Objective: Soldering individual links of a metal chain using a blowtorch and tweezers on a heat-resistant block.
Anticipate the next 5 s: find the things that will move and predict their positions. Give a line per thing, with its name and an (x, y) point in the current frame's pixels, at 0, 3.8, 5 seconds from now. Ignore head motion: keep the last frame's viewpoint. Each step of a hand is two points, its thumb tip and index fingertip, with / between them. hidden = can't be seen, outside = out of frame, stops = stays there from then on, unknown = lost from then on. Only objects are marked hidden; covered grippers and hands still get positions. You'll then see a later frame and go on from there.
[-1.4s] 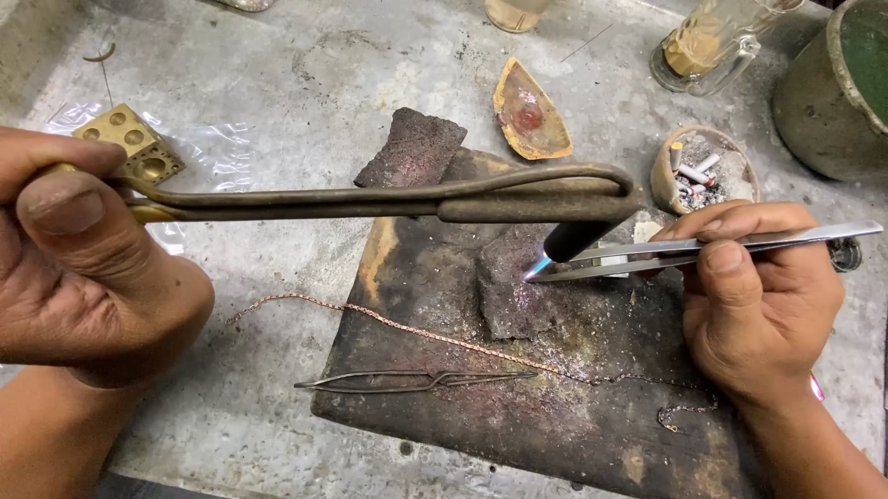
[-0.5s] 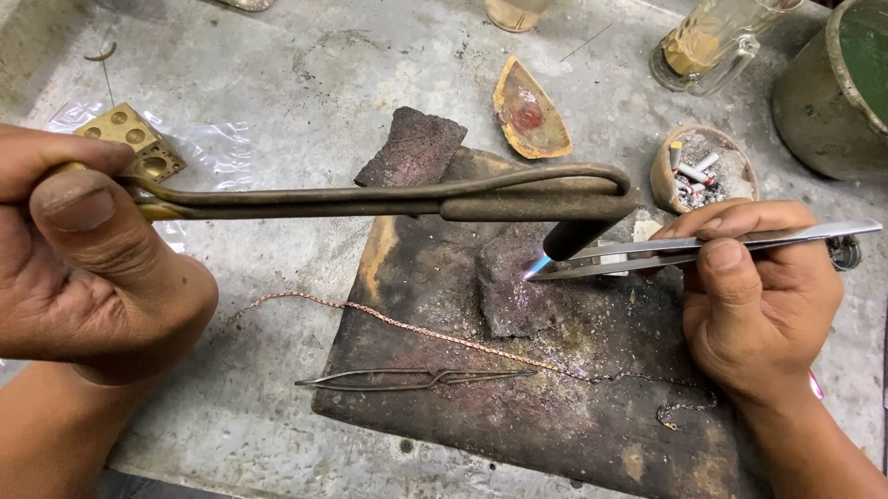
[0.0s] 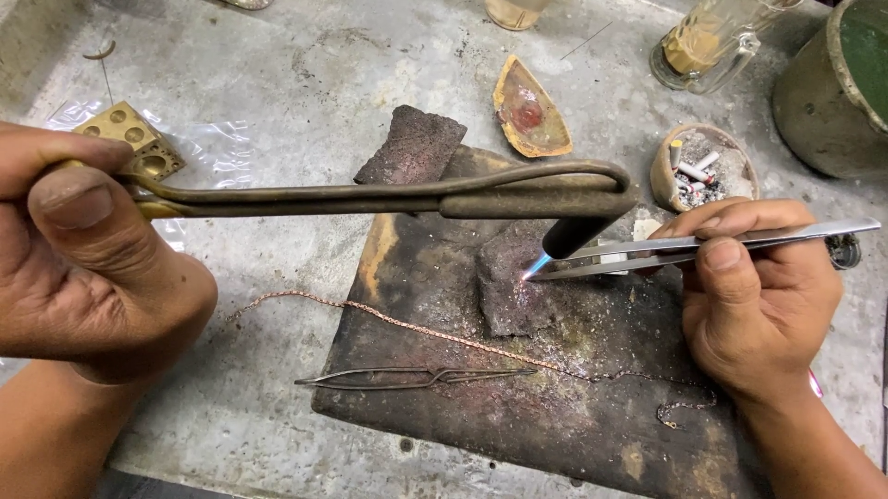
brass blowtorch: (364, 200) (380, 225) (393, 240)
long shiny steel tweezers: (708, 247) (788, 263) (820, 264)
left hand: (73, 182)/(116, 163) (118, 236)/(159, 210) (149, 219)/(186, 210)
right hand: (722, 242)/(721, 230) (843, 254)/(800, 243) (860, 255)/(822, 245)

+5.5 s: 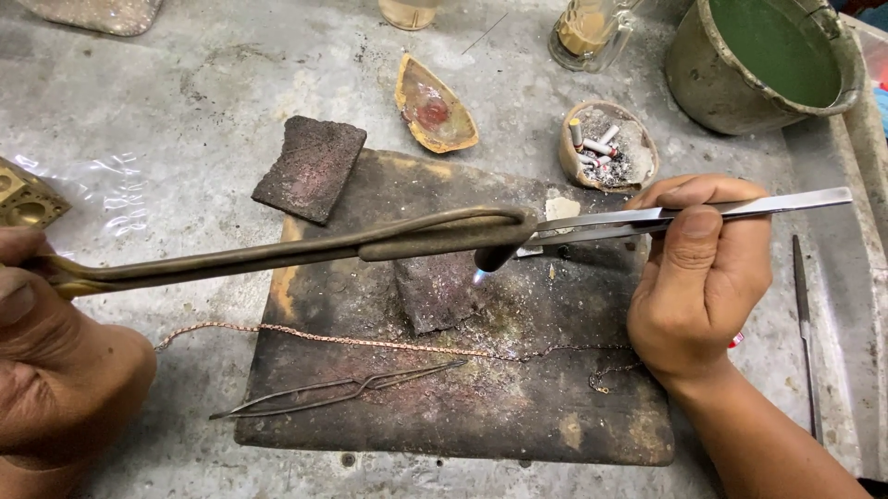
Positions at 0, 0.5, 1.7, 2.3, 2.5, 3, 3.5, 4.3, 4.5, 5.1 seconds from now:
brass blowtorch: hidden hidden (303, 257) (299, 256) (300, 254) (303, 254) (326, 268) (322, 265) (313, 265) (304, 255)
long shiny steel tweezers: (680, 220) (688, 215) (683, 220) (683, 224) (684, 224) (686, 226) (647, 226) (660, 224) (689, 229) (689, 227)
right hand: (705, 207)/(680, 200) (723, 202)/(694, 200) (727, 209)/(706, 201) (703, 219)/(685, 207) (702, 218)/(684, 206) (717, 215)/(693, 209) (676, 210)/(648, 208) (703, 208)/(670, 209) (736, 219)/(711, 209) (708, 221)/(686, 210)

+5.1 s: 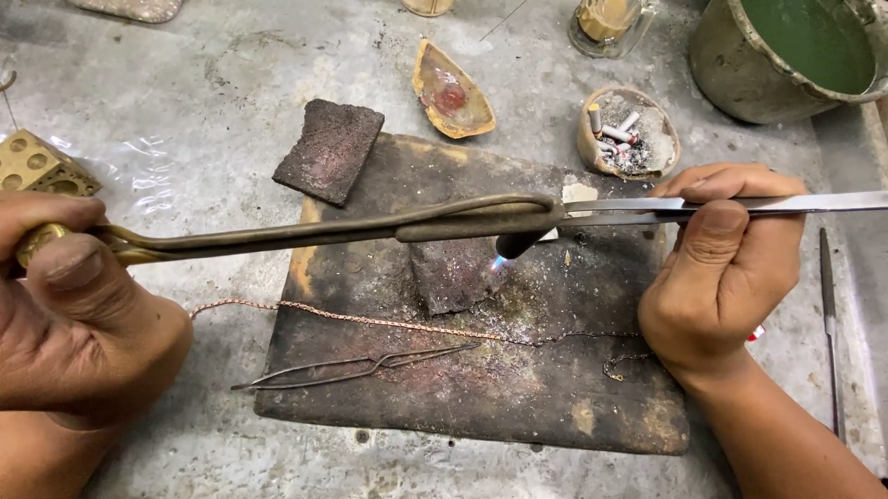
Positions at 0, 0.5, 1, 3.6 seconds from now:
brass blowtorch: (323, 234) (326, 235) (339, 295) (364, 300)
long shiny steel tweezers: (712, 209) (713, 208) (655, 221) (621, 236)
left hand: (61, 248)/(89, 215) (64, 254)/(90, 218) (49, 309)/(93, 256) (84, 291)/(121, 305)
right hand: (732, 202)/(709, 193) (753, 198)/(725, 191) (681, 204)/(649, 206) (637, 219)/(613, 221)

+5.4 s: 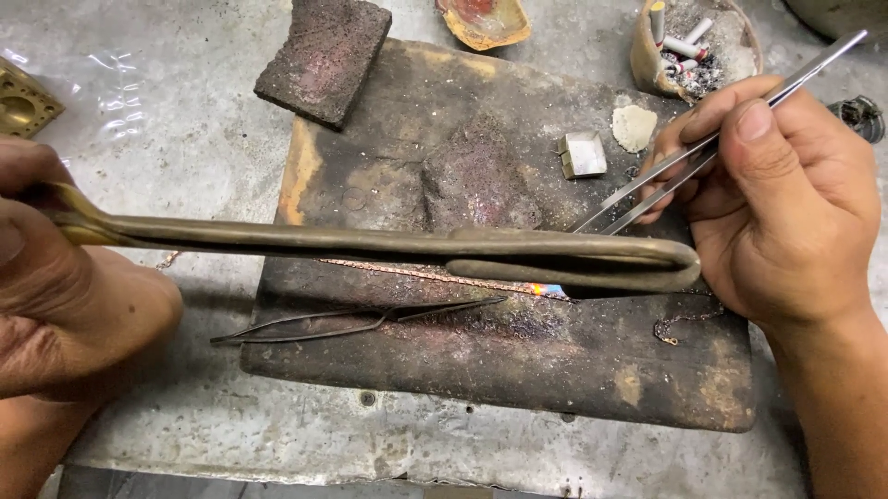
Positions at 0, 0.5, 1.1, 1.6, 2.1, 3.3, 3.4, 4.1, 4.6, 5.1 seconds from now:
right hand: (744, 115)/(694, 132) (754, 105)/(701, 127) (759, 104)/(702, 125) (758, 104)/(701, 125) (750, 111)/(695, 131) (748, 112)/(694, 132) stops

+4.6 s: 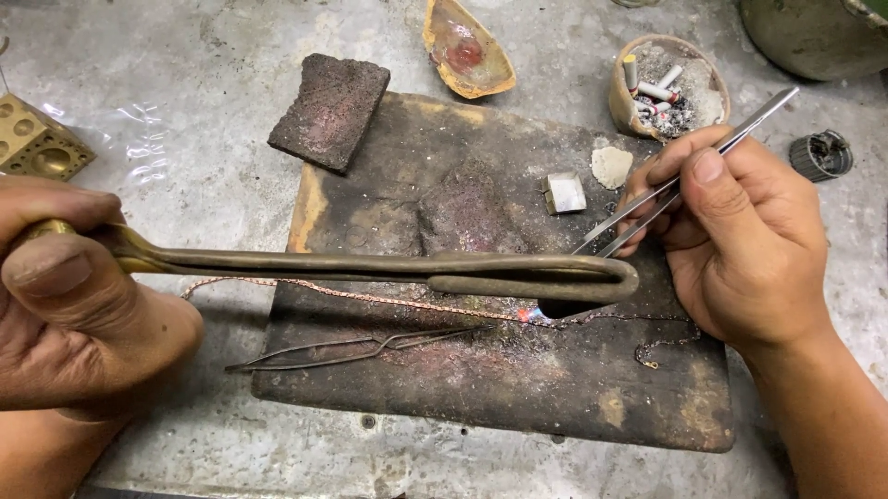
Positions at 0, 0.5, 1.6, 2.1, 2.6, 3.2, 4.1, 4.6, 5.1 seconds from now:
brass blowtorch: (347, 266) (347, 267) (347, 271) (347, 271) (348, 270) (349, 268) (296, 215) (265, 184) (280, 198)
long shiny steel tweezers: (669, 191) (669, 192) (666, 195) (668, 193) (669, 193) (668, 192) (708, 185) (656, 192) (655, 194)
right hand: (699, 163)/(661, 174) (697, 164)/(659, 175) (698, 164)/(659, 175) (699, 165)/(660, 176) (698, 166)/(660, 177) (698, 163)/(659, 174) (721, 177)/(714, 164) (683, 200)/(680, 177) (682, 195)/(678, 169)

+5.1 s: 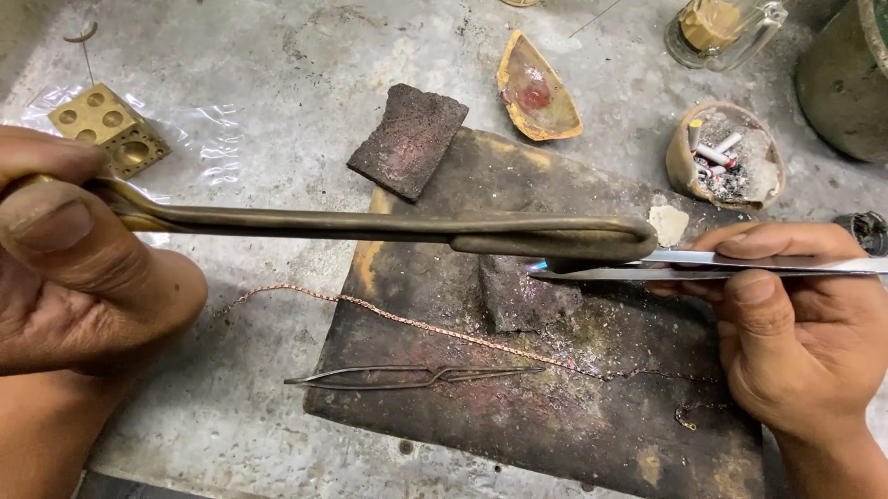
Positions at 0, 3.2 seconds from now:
brass blowtorch: (364, 227) (388, 324)
long shiny steel tweezers: (721, 268) (791, 290)
left hand: (32, 194)/(92, 173) (136, 263)/(143, 330)
right hand: (751, 274)/(746, 246) (836, 285)/(774, 268)

